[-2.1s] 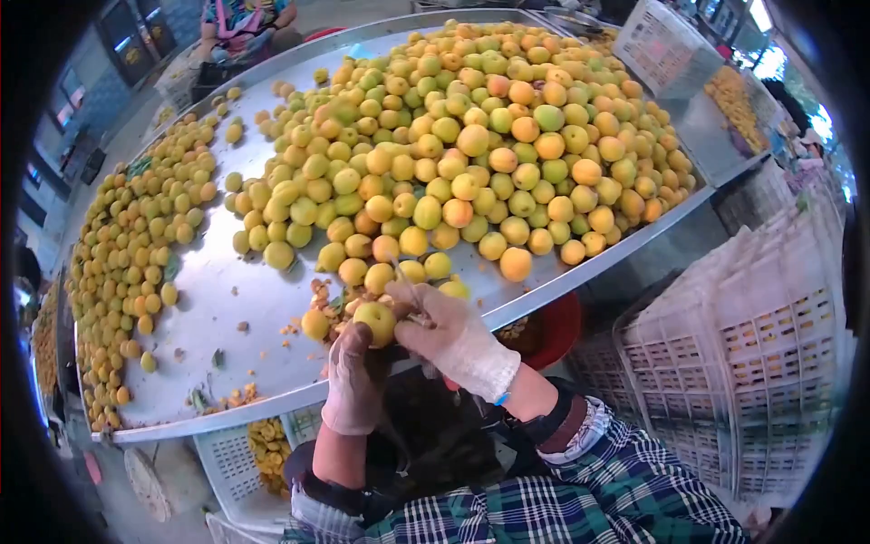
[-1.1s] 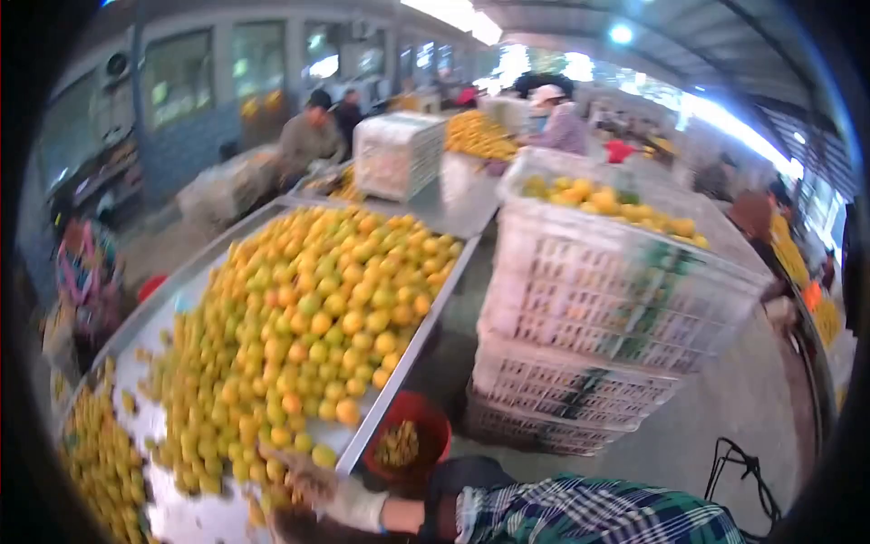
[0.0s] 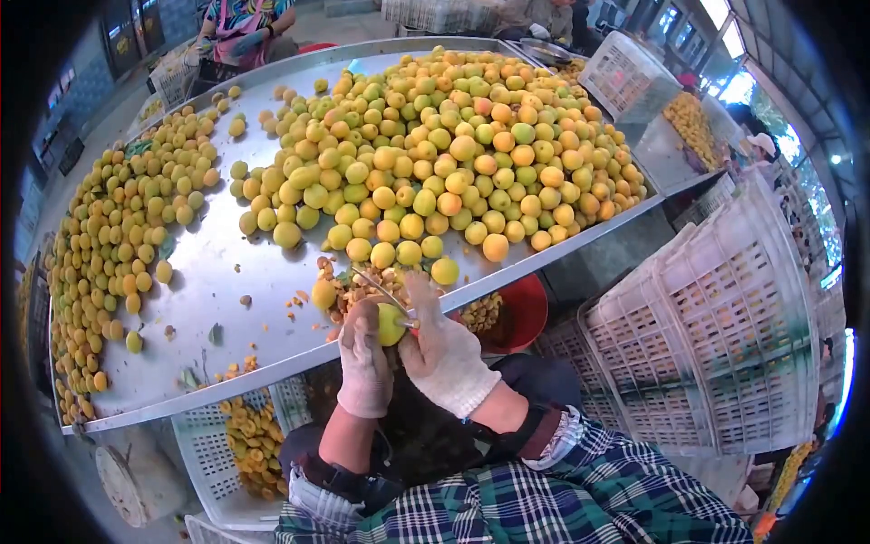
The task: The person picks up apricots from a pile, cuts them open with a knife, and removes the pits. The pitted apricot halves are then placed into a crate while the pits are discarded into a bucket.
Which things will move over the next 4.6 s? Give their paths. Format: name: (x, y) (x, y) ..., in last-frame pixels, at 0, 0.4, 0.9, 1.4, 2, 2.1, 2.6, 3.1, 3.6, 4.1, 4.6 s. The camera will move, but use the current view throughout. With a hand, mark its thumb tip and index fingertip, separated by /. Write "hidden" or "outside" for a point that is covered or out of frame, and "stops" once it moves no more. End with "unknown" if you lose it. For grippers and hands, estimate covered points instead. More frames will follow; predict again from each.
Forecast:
curved knife with red handle: (394, 301) (389, 302) (405, 331) (436, 397) (485, 443) (485, 438) (460, 436) (485, 431) (477, 439) (460, 406) (483, 450)
yellow-green apricot: (387, 324) (384, 331) (393, 349) (388, 381) (453, 429) (455, 423) (464, 441) (466, 408) (469, 416) (506, 418) (516, 446)
left hand: (364, 308)/(385, 302) (365, 317)/(377, 311) (386, 337)/(381, 313) (330, 370)/(398, 346) (401, 433)/(464, 379) (406, 428)/(459, 373) (478, 464)/(461, 384) (469, 422)/(469, 366) (446, 421)/(475, 369) (534, 426)/(506, 389) (542, 456)/(518, 419)
right hand: (405, 337)/(421, 271) (396, 345)/(410, 295) (407, 380)/(401, 333) (442, 434)/(468, 349) (478, 468)/(510, 392) (480, 466)/(507, 391) (462, 457)/(488, 389) (488, 448)/(519, 383) (470, 447)/(513, 375) (492, 419)/(506, 381) (499, 456)/(503, 426)

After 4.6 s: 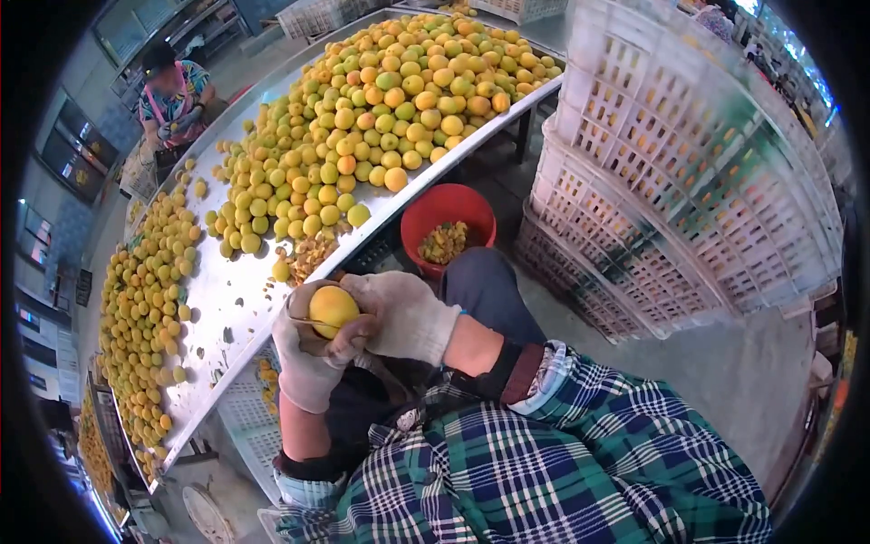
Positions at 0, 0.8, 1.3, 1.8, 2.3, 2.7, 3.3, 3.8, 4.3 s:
curved knife with red handle: (324, 324) (338, 314) (330, 311) (327, 302) (326, 302) (320, 299) (324, 297) (297, 319) (217, 380)
yellow-green apricot: (333, 311) (316, 305) (333, 305) (331, 300) (334, 304) (330, 298) (340, 299) (302, 319) (218, 383)
left hand: (366, 321)/(335, 290) (348, 320)/(310, 284) (371, 318)/(328, 287) (357, 300)/(324, 286) (351, 307)/(331, 287) (349, 304)/(325, 279) (353, 311)/(335, 278) (303, 331)/(297, 299) (217, 391)/(219, 364)
right hand: (343, 329)/(339, 303) (354, 316)/(346, 272) (358, 318)/(360, 290) (362, 317)/(363, 288) (349, 331)/(343, 327) (354, 302)/(357, 282) (362, 316)/(361, 296) (323, 327)/(323, 323) (236, 381)/(242, 374)

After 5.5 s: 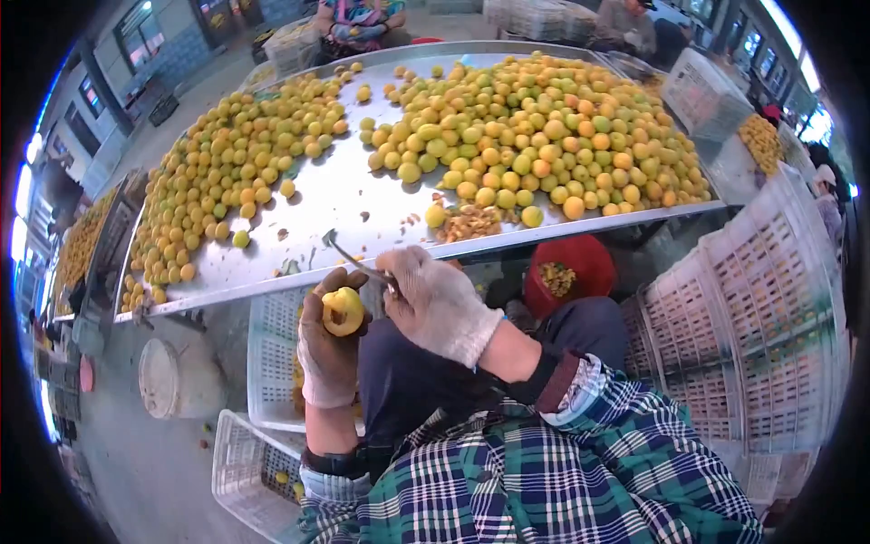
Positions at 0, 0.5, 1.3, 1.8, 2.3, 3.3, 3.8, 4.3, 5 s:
curved knife with red handle: (362, 267) (471, 287) (494, 277) (502, 290) (536, 257) (539, 240) (581, 191) (577, 139) (578, 149)
yellow-green apricot: (343, 311) (465, 279) (529, 269) (533, 283) (549, 288) (514, 278) (507, 250) (502, 210) (502, 208)
left hand: (309, 295)/(340, 269) (452, 277)/(461, 239) (542, 272)/(527, 246) (543, 294)/(538, 268) (558, 298)/(549, 268) (499, 268)/(511, 256) (508, 249)/(517, 243) (501, 195)/(502, 200) (512, 200)/(501, 206)
right hand: (391, 282)/(386, 269) (502, 305)/(497, 272) (525, 301)/(538, 270) (544, 280)/(546, 264) (564, 269)/(563, 263) (522, 268)/(521, 260) (564, 205)/(556, 206) (550, 139)/(541, 147) (519, 167)/(527, 155)

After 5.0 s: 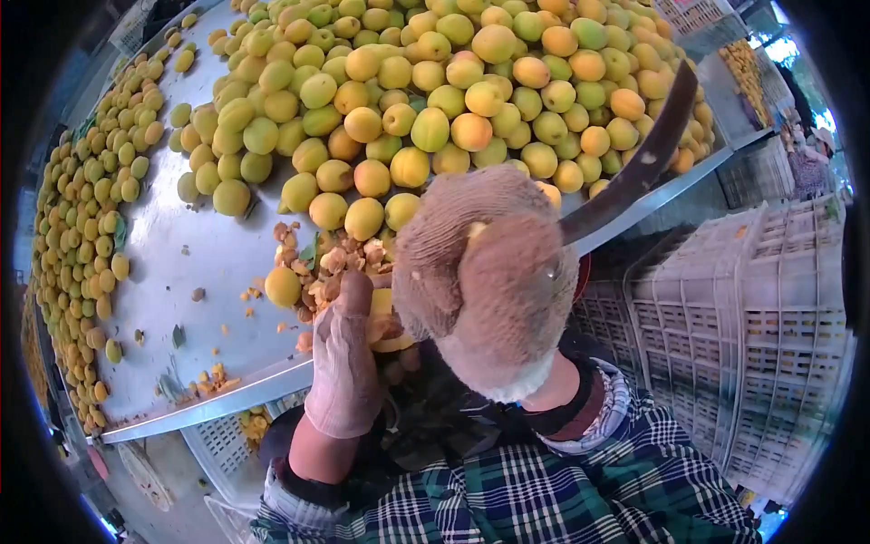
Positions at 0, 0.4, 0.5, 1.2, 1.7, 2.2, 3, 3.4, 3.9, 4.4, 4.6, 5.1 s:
curved knife with red handle: (618, 190) (667, 233) (673, 241) (608, 176) (522, 221) (590, 181) (618, 201) (617, 202) (540, 243) (622, 205) (661, 203) (402, 269)
yellow-green apricot: (387, 321) (411, 354) (419, 361) (439, 370) (450, 391) (438, 388) (419, 355) (432, 363) (451, 391) (442, 360) (425, 347) (368, 326)
left hand: (407, 316)/(389, 287) (373, 306)/(424, 329) (381, 312)/(431, 332) (422, 330)/(439, 322) (451, 371)/(457, 339) (440, 354)/(463, 339) (365, 306)/(438, 311) (404, 323)/(440, 313) (449, 356)/(445, 309) (411, 313)/(458, 320) (370, 297)/(434, 296) (302, 286)/(365, 258)
right hand: (405, 270)/(427, 207) (448, 324)/(471, 269) (451, 336)/(473, 286) (438, 322)/(468, 254) (443, 341)/(413, 292) (575, 210)/(507, 281) (599, 206)/(529, 277) (595, 207)/(520, 277) (558, 263)/(484, 337) (599, 206)/(533, 281) (613, 193)/(561, 249) (366, 332)/(358, 305)

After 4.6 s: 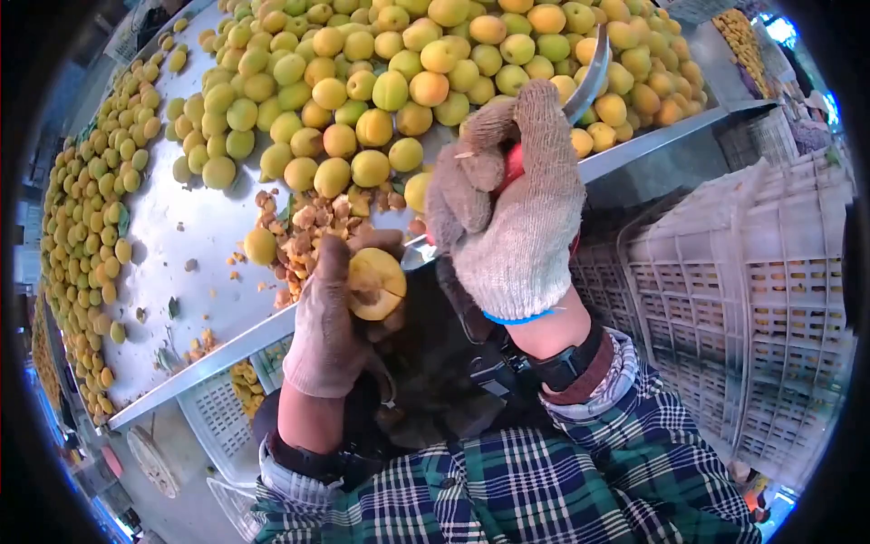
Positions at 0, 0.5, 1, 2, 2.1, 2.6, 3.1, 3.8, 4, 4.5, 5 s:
curved knife with red handle: (585, 95) (345, 205) (360, 174) (408, 155) (415, 148) (384, 170) (367, 180) (382, 162) (374, 174) (357, 199) (156, 379)
yellow-green apricot: (374, 284) (316, 262) (331, 240) (313, 220) (312, 217) (299, 210) (307, 232) (287, 235) (275, 229) (280, 255) (261, 276)
cut apricot piece: hidden hidden hidden (354, 222) (362, 215) (353, 210) (335, 203) (353, 239) (352, 234) (345, 218) (153, 432)
left hand: (313, 230)/(386, 237) (254, 222)/(321, 205) (355, 281)/(309, 201) (294, 231)/(322, 200) (297, 234)/(315, 192) (289, 236)/(295, 187) (318, 251)/(291, 196) (289, 246)/(285, 206) (282, 244)/(273, 202) (291, 272)/(279, 237) (272, 294)/(259, 257)
right hand: (530, 95)/(476, 154) (307, 261)/(309, 244) (318, 230)/(343, 218) (352, 183)/(353, 192) (360, 176)/(361, 184) (347, 211)/(357, 217) (342, 218)/(354, 210) (354, 204)/(363, 211) (351, 235)/(385, 219) (351, 223)/(377, 211) (160, 387)/(130, 345)

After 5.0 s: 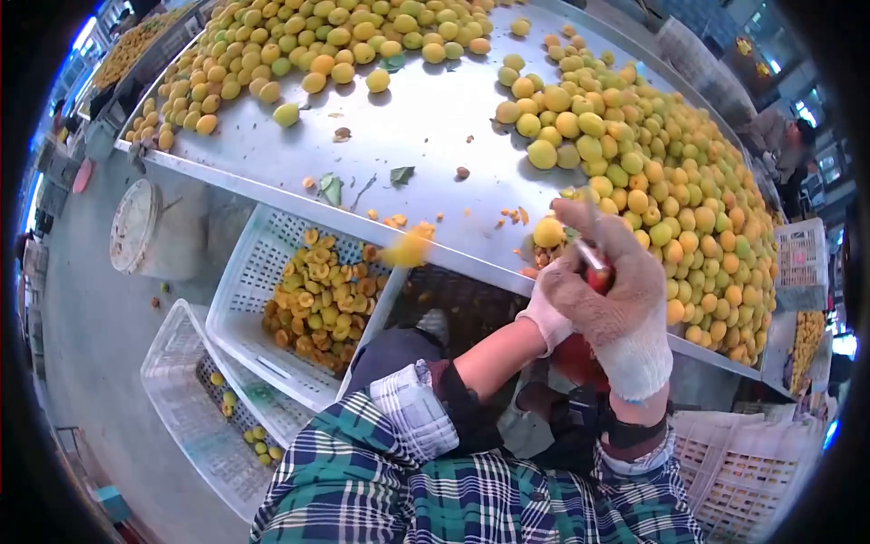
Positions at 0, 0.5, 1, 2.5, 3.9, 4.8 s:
curved knife with red handle: (589, 252) (678, 259) (646, 293) (743, 284) (740, 294) (733, 301)
yellow-green apricot: (602, 265) (598, 266) (631, 287) (623, 322) (627, 325) (632, 340)
left hand: (604, 280)/(601, 253) (595, 248)/(614, 252) (632, 271)/(630, 255) (633, 293)/(626, 302) (634, 333)/(639, 314) (644, 314)/(635, 316)
right hand: (592, 261)/(592, 212) (648, 283)/(644, 270) (632, 292)/(639, 265) (730, 280)/(713, 279) (725, 287)/(708, 284) (705, 303)/(701, 296)

